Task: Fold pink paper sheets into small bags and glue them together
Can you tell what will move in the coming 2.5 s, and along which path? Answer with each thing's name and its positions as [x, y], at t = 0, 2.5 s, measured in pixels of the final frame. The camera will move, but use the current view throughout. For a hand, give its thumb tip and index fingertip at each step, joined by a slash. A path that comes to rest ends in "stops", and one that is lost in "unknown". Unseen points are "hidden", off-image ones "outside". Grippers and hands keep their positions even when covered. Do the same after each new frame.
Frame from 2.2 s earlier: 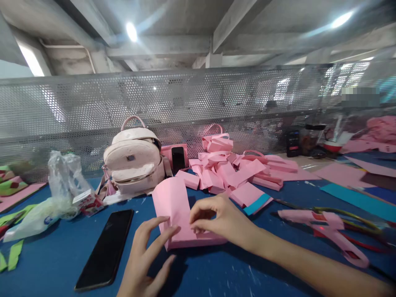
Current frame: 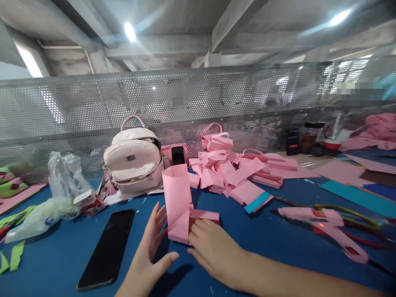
partly folded pink paper bag: [181, 211] [184, 236]
left hand: [172, 248]/[156, 204] outside/[187, 296]
right hand: [188, 251]/[182, 239] [190, 269]/[192, 270]

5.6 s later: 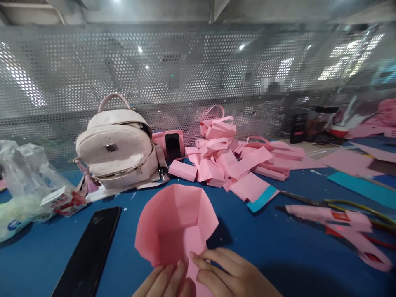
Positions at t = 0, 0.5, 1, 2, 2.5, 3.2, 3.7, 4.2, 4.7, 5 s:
partly folded pink paper bag: hidden [178, 242] [186, 237] [187, 234] [188, 236] [186, 248] stops
pink hot glue gun: [342, 223] [342, 223] [342, 223] [342, 223] [287, 230] [203, 240] [197, 233] [197, 234] [199, 235] [201, 237]

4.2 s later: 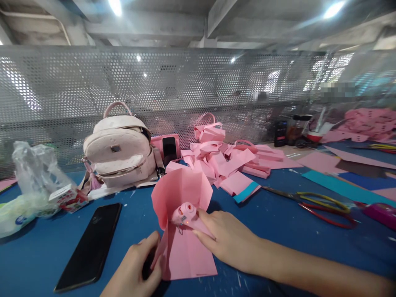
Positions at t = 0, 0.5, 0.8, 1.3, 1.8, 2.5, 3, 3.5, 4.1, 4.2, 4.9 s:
partly folded pink paper bag: [182, 229] [182, 229] [182, 230] [182, 227] [183, 227] [185, 220] stops
pink hot glue gun: [190, 218] [191, 218] [193, 220] [197, 215] [204, 216] [213, 217] [214, 219] [214, 217] stops
left hand: [162, 252]/[160, 263] [161, 255]/[160, 263] [160, 255]/[159, 264] [163, 254]/[161, 264] [169, 259]/[167, 262] [177, 278]/[176, 250] [175, 267]/[179, 240] [184, 277]/[180, 233] [193, 280]/[183, 230] [189, 270]/[182, 230] [180, 251]/[181, 227]
right hand: [198, 228]/[192, 222] [201, 230]/[199, 225] [202, 233]/[200, 224] [205, 230]/[199, 219] [210, 230]/[205, 226] [217, 228]/[211, 225] [218, 229]/[211, 229] [214, 229]/[210, 231] [214, 233]/[210, 234] [214, 230]/[211, 232] [214, 228]/[209, 226]

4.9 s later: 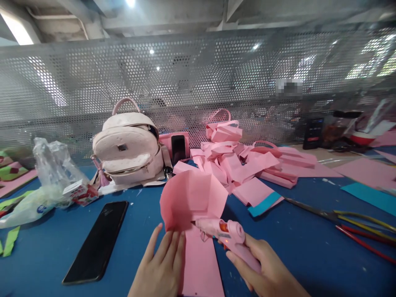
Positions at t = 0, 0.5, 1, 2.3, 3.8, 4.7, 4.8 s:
pink hot glue gun: [226, 233] [227, 233] [228, 232] [229, 231] [254, 271] [231, 221] [225, 217]
left hand: [183, 265]/[185, 238] [194, 291]/[185, 237] outside/[183, 236] [187, 264]/[190, 241] [197, 278]/[194, 266] [200, 271]/[204, 264] [199, 272]/[204, 263]
right hand: [223, 249]/[217, 242] [223, 248]/[217, 237] [222, 248]/[218, 241] [222, 244]/[221, 251] [267, 289]/[256, 281] [239, 233]/[230, 223] [231, 228]/[224, 218]

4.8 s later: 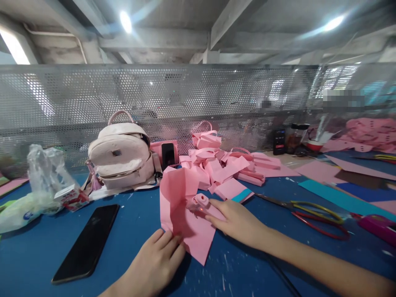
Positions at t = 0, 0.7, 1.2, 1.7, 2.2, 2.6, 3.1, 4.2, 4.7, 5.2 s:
pink hot glue gun: [203, 206] [197, 201] [200, 205] [202, 207] [198, 203] [203, 205] [205, 203] [253, 211] [266, 216] [262, 213]
left hand: [181, 250]/[186, 245] [180, 249]/[185, 241] [178, 248]/[185, 239] [178, 249]/[185, 240] [179, 249]/[185, 240] [179, 249]/[185, 240] [179, 249]/[185, 239] [165, 239]/[171, 237] [166, 242]/[173, 238] [166, 246]/[175, 239]
right hand: [207, 214]/[203, 208] [203, 210]/[202, 203] [207, 215]/[203, 209] [208, 215]/[206, 209] [204, 210]/[201, 202] [209, 214]/[206, 207] [210, 214]/[202, 207] [253, 222]/[256, 229] [264, 227]/[259, 217] unknown

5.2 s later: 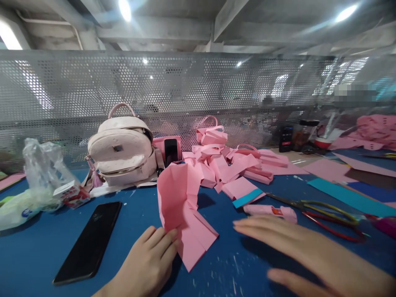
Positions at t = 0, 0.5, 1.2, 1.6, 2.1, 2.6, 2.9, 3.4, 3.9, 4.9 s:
left hand: [174, 249]/[183, 241] [180, 256]/[182, 238] [181, 252]/[189, 240] [178, 259]/[185, 236] [187, 256]/[194, 240] [189, 261]/[196, 239] [188, 261]/[197, 239] [189, 265]/[197, 240] [190, 270]/[196, 240] [188, 264]/[197, 240]

